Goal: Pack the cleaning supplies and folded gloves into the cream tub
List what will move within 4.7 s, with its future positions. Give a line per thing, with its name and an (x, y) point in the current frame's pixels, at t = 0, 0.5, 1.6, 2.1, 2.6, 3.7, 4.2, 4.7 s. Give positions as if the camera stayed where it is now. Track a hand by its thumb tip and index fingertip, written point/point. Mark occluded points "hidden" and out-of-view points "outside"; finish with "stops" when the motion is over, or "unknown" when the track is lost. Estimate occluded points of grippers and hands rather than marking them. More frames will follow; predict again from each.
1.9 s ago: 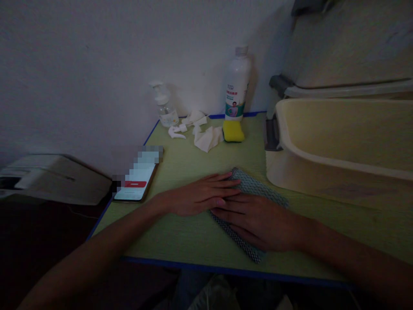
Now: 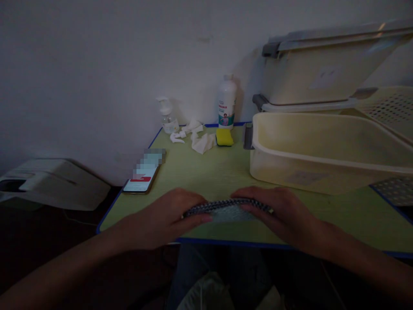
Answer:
blue-green patterned cleaning cloth: (227, 210) (216, 192) (218, 195) stops
left hand: (213, 213)/(205, 219) (210, 169)/(207, 178) (207, 191)/(201, 188) (206, 187)/(205, 193) (201, 190)/(204, 197) (204, 200)/(199, 200) (200, 198)/(196, 202) (199, 196)/(190, 205)
right hand: (241, 202)/(227, 202) (224, 187)/(224, 169) (230, 187)/(230, 187) (230, 192)/(234, 200) (231, 193)/(234, 198) (233, 204)/(238, 211) stops

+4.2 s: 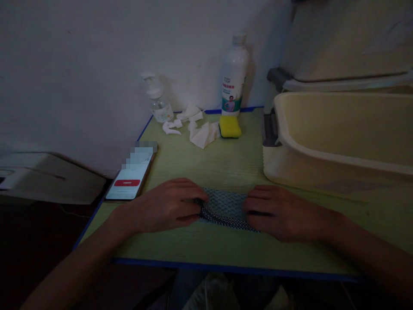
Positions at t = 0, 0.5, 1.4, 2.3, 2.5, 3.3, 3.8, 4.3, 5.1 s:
left hand: (203, 212)/(198, 215) (201, 209)/(190, 219) (201, 211)/(202, 213) (198, 224)/(202, 226) (213, 212)/(206, 219) (214, 214)/(211, 216) (204, 182)/(204, 185) (225, 228)/(240, 204) (226, 229)/(230, 220)
right hand: (249, 221)/(252, 227) (248, 219)/(253, 227) (249, 216)/(254, 225) (258, 220)/(252, 230) (253, 217)/(250, 227) (242, 217)/(247, 219) (254, 200)/(259, 208) (252, 198)/(249, 203) (222, 220)/(210, 191)

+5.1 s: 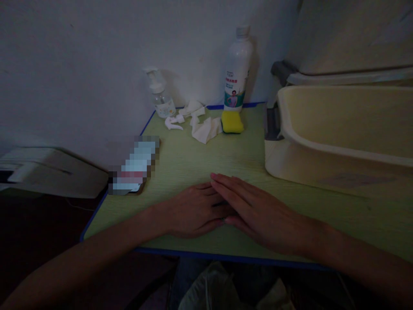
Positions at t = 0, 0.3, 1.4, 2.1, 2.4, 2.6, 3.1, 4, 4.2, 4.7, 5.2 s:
left hand: (227, 221)/(231, 213) (223, 224)/(226, 214) (210, 234)/(229, 205) (186, 233)/(210, 205) (182, 225)/(204, 204) (180, 195)/(189, 190) (192, 186)/(199, 185) (197, 191)/(194, 195) (197, 197)/(191, 200) (196, 196)/(205, 198) (197, 194)/(196, 199)
right hand: (224, 212)/(211, 185) (224, 234)/(210, 191) (251, 260)/(227, 205) (273, 251)/(250, 215) (274, 247)/(249, 217) (275, 224)/(249, 209) (267, 190)/(242, 186) (260, 190)/(243, 190) stops

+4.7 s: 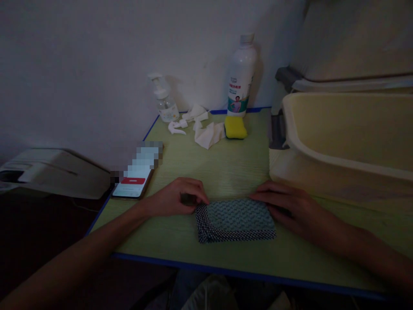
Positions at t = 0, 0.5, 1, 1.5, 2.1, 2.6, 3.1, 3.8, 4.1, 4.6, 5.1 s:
blue-green patterned cleaning cloth: (235, 220) (234, 220) (230, 211) stops
left hand: (197, 203)/(207, 205) (199, 202)/(198, 207) (195, 196)/(197, 205) (195, 193)/(197, 207) (192, 199)/(204, 201) (208, 221)/(209, 218) (207, 223)/(203, 226) (204, 234)/(203, 225) (204, 232)/(203, 226) (203, 229)/(203, 226) (207, 197)/(202, 195)
right hand: (264, 203)/(246, 200) (265, 202)/(246, 200) (268, 219)/(253, 219) (268, 219)/(253, 222) (272, 219)/(254, 220) (271, 221)/(257, 224) (265, 222)/(264, 235) (267, 223)/(266, 238) (266, 222)/(264, 236) (266, 221)/(264, 237) (263, 204)/(250, 200)

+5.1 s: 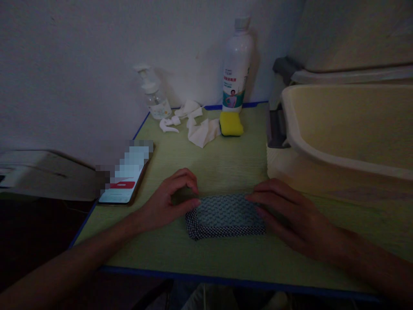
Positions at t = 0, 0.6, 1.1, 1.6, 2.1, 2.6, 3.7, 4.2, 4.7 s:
blue-green patterned cleaning cloth: (225, 216) (223, 227) (222, 219) (222, 212) (227, 202) (233, 213) (273, 271) hidden outside
left hand: (202, 201)/(197, 198) (208, 247)/(197, 215) (207, 234)/(194, 217) (199, 214)/(189, 203) (197, 197)/(201, 192) (196, 204)/(202, 208) (194, 222)/(208, 204) (214, 182)/(216, 166) (264, 163)/(245, 130)
right hand: (262, 207)/(247, 203) (244, 232)/(247, 206) (247, 214)/(256, 208) (247, 216)/(258, 204) (270, 200)/(253, 202) (276, 203)/(262, 198) (299, 295)/(236, 217) unknown

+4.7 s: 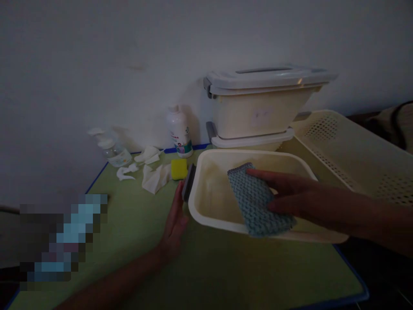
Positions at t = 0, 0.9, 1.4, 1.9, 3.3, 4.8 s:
blue-green patterned cleaning cloth: (258, 201) (230, 198) (227, 200) (223, 200) (218, 203) (218, 203)
left hand: (185, 212)/(178, 182) (193, 222)/(189, 190) (197, 220)/(195, 191) (198, 221)/(195, 190) (196, 222)/(200, 199) (199, 222)/(199, 192)
right hand: (268, 204)/(243, 174) (232, 207)/(223, 179) (241, 211)/(229, 197) (239, 214)/(225, 208) (216, 221)/(221, 201) (221, 223)/(215, 200)

